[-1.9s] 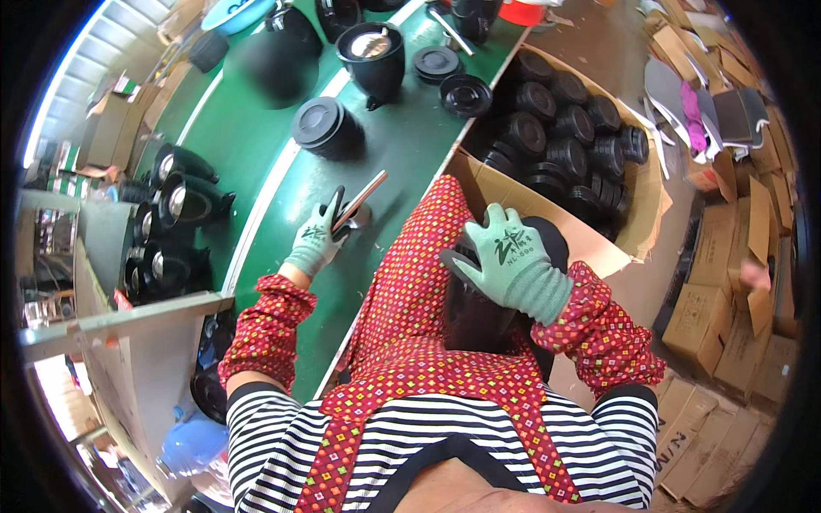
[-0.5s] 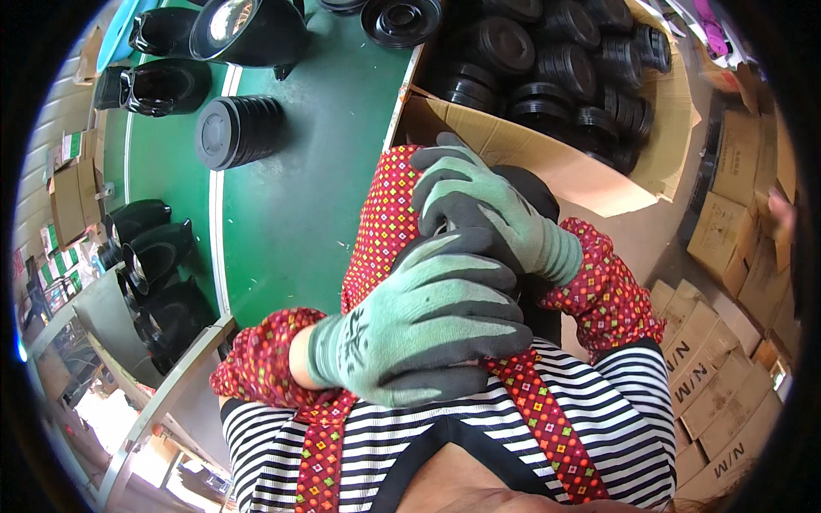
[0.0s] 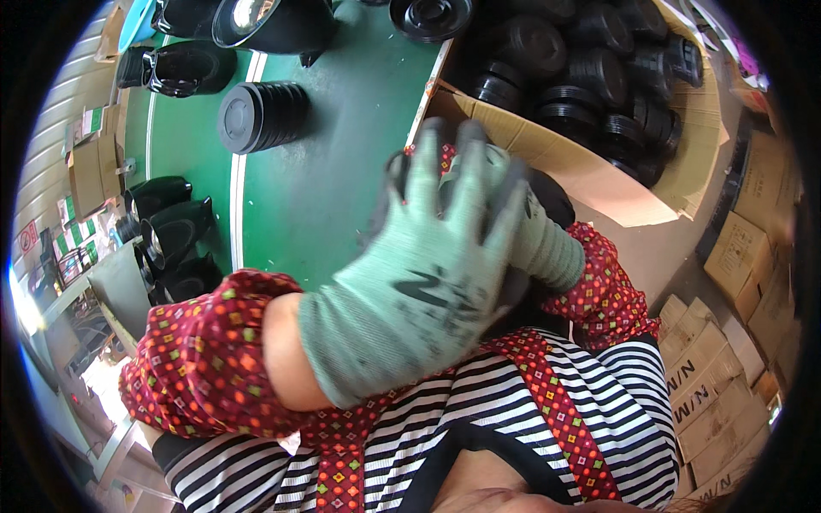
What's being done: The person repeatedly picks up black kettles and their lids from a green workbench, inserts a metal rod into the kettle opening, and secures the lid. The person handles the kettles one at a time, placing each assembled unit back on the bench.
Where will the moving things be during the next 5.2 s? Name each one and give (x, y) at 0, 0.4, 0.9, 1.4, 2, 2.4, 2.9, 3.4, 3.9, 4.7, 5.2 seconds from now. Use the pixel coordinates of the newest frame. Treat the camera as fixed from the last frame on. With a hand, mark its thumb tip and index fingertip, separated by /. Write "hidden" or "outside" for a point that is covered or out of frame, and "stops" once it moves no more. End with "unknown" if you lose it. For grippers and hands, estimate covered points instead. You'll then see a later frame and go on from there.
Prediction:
metal T-handle wrench: hidden (458, 226) (465, 225) (320, 209) (297, 226) stops
black kettle: (511, 295) (459, 277) (460, 296) (452, 315) (174, 204) (171, 131) (179, 109) stops
black kettle: (176, 231) (176, 231) (176, 231) (176, 231) (176, 231) (176, 231) (177, 226) (209, 267) (296, 313) (288, 255) (286, 307)
round black lid: (239, 118) (239, 118) (239, 118) (239, 118) (239, 118) (239, 118) (239, 118) (239, 118) (239, 118) (228, 156) (279, 328)
left hand: (493, 278)/(508, 163) (420, 258)/(428, 211) (433, 212)/(451, 172) (325, 232)/(312, 221) (206, 244)/(212, 221) (176, 134)/(187, 135) (196, 221)/(179, 231) (261, 301)/(233, 295) (285, 296)/(278, 242) (272, 261)/(296, 225) (303, 274)/(311, 213)
right hand: (454, 216)/(445, 182) (491, 258)/(468, 188) (498, 225)/(484, 161) (478, 296)/(485, 242) (361, 173)/(365, 140) (374, 225)/(353, 201) (378, 225)/(357, 202) (204, 254)/(244, 198) (308, 312)/(302, 232) (248, 168)/(217, 122) (318, 356)/(271, 252)

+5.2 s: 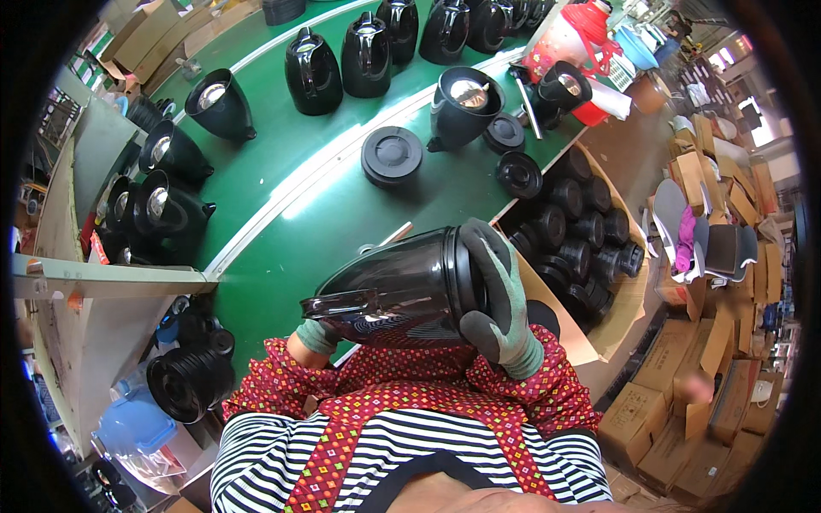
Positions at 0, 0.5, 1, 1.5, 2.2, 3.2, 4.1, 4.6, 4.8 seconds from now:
black kettle: (395, 291) (455, 326) (473, 352) (471, 350) (478, 336) (490, 352) (498, 342) (504, 334) (520, 349)
round black lid: (464, 285) (528, 320) (551, 344) (550, 360) (561, 354) (573, 370) hidden hidden hidden
left hand: (391, 280)/(408, 241) (395, 299)/(399, 265) (418, 321)/(439, 284) (412, 295)/(427, 274) (399, 310)/(408, 286) (405, 316)/(429, 293) (458, 378)/(504, 318) (471, 374)/(500, 333) (492, 401)/(518, 395)
right hand: (450, 332)/(465, 235) (534, 279)/(488, 260) (573, 311)/(523, 283) (592, 354)/(543, 287) (544, 353)/(551, 300) (552, 374)/(556, 325) (495, 373)/(509, 323) (521, 359)/(531, 304) (556, 283)/(533, 261)

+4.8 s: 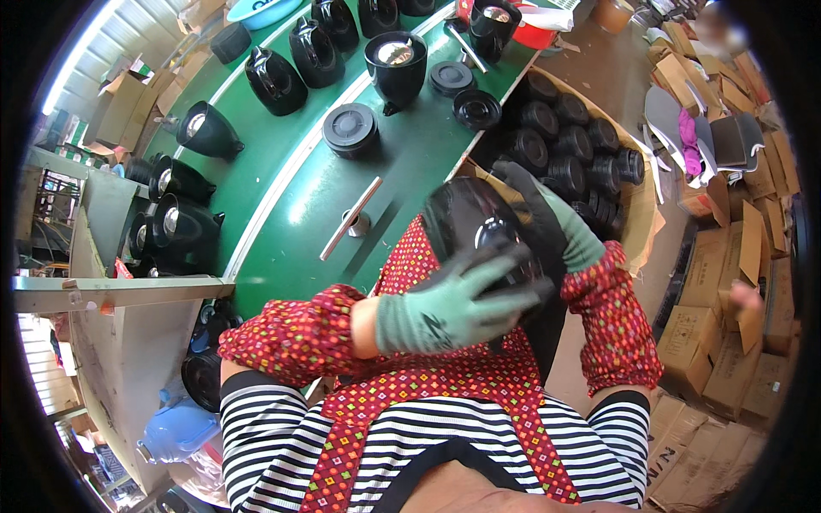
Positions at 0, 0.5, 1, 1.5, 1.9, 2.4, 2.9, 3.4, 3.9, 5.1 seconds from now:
metal T-handle wrench: (353, 219) (353, 219) (431, 180) (470, 199) (504, 216) (500, 220) (496, 223) (493, 226) (481, 192) (343, 214)
black kettle: (481, 244) (498, 284) (508, 230) (516, 187) (494, 228) (530, 230) (526, 246) (499, 250) (503, 262) (264, 124)
round black lid: hidden (499, 244) (502, 223) (490, 229) (482, 234) (524, 239) (516, 254) (488, 254) (504, 235) hidden
left hand: (489, 320)/(511, 306) (364, 249)/(338, 191) (401, 218)/(397, 173) (552, 260)/(574, 223) (553, 295)/(573, 260) (536, 226)/(541, 199) (515, 225)/(498, 183) (454, 238)/(472, 222) (443, 202)/(438, 194) (258, 147)/(267, 152)
right hand: (515, 179)/(492, 168) (518, 236)/(514, 243) (512, 226)/(504, 197) (487, 208)/(475, 200) (484, 217)/(468, 220) (489, 219)/(484, 202) (485, 216)/(488, 215) (499, 233)/(504, 202) (549, 221)/(544, 176) (430, 210)/(430, 188)

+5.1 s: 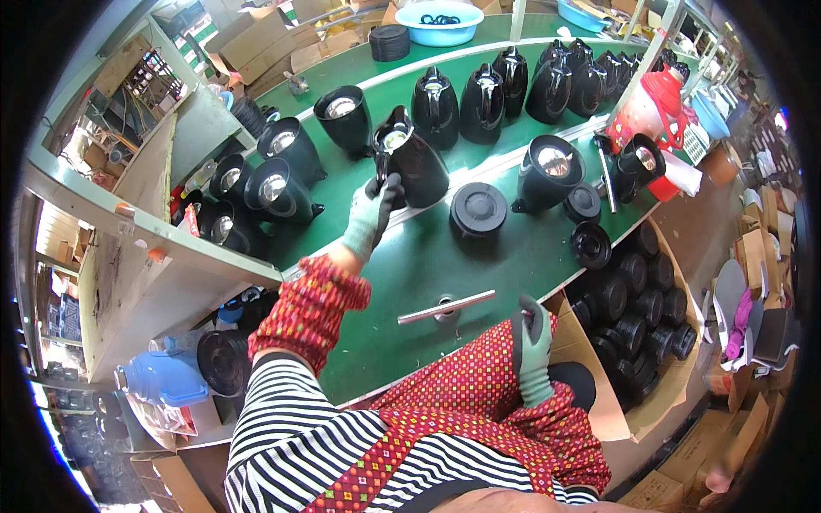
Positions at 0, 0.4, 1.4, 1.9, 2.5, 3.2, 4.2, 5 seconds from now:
black kettle: (412, 163) (414, 141) stops
black kettle: (344, 118) (343, 116) (455, 278) (426, 298) (393, 300) (463, 347) (504, 359) (532, 379)
round black lid: (478, 206) (478, 206) (478, 206) (478, 206) (470, 207) (528, 357) (579, 386) (591, 405)
left hand: (394, 178)/(398, 186) (369, 133)/(342, 119) (394, 300)/(397, 244) (394, 307)/(395, 254) (361, 287)/(388, 279) (452, 342)/(479, 313) (466, 336)/(468, 280) (499, 361)/(514, 313)
right hand: (515, 318)/(523, 299) (497, 335)/(505, 311) (489, 279)/(472, 265) (479, 315)/(462, 300) (452, 230)/(469, 185) (495, 404)/(537, 314) (612, 368)/(569, 329) (606, 385)/(590, 345)

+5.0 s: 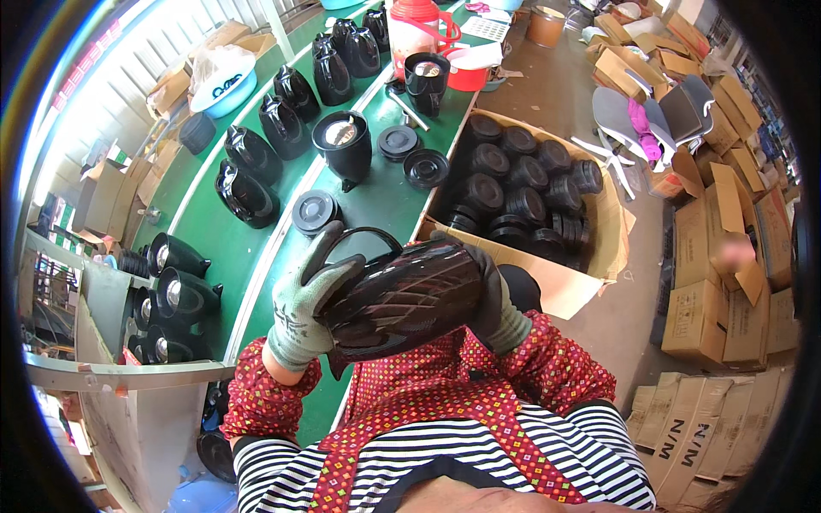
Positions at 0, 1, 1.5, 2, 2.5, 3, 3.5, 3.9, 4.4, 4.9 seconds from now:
metal T-handle wrench: (327, 290) (327, 290) (327, 290) (327, 290) (327, 290) (334, 298) (383, 247) (451, 244) (455, 259) (455, 247)
black kettle: (404, 295) (397, 286) (396, 313) (406, 308) (437, 289) (443, 331) (439, 284) (455, 235) (441, 258) (462, 238)
round black lid: (477, 276) (472, 279) hidden hidden hidden (439, 290) (437, 263) (451, 233) (442, 245) (458, 222)
left hand: (360, 300)/(341, 258) (346, 274)/(348, 249) (377, 313)/(374, 240) (411, 363)/(419, 311) (403, 345)/(391, 305) (328, 335)/(313, 287) (369, 276)/(363, 249) (438, 244)/(443, 217) (531, 311)/(533, 271) (392, 280)/(421, 305)
right hand: (474, 251)/(436, 233) (473, 253)/(441, 236) (427, 352)/(396, 286) (442, 349)/(418, 315) (502, 280)/(498, 260) (442, 320)/(436, 281) (456, 312)/(438, 273) (440, 254)/(424, 241) (445, 265)/(431, 264) (459, 304)/(454, 264)

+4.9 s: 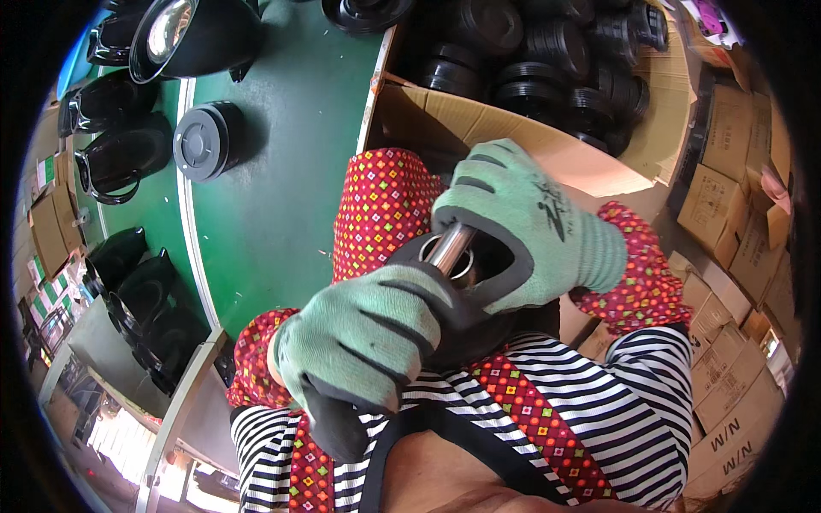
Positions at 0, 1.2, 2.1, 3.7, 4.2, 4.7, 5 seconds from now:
metal T-handle wrench: (450, 250) (273, 221) (238, 227) stops
black kettle: (462, 308) (461, 288) (123, 216) (82, 223) stops
black kettle: (115, 256) (115, 256) (115, 256) (165, 258) (299, 311) (275, 275) (274, 277)
round black lid: (455, 282) (455, 264) hidden hidden hidden hidden hidden
round black lid: (200, 142) (200, 142) (200, 142) (200, 142) (200, 142) (215, 137) (226, 124)
left hand: (329, 449)/(388, 396) (286, 243)/(284, 235) (135, 274)/(141, 259) (179, 349)/(143, 342) (271, 368)/(217, 256) (252, 302)/(243, 265) (248, 300)/(247, 265)
right hand: (457, 293)/(450, 214) (462, 315)/(468, 252) (344, 221)/(318, 193) (162, 295)/(175, 219) (357, 295)/(323, 246) (223, 184)/(188, 137) (228, 156)/(195, 118)

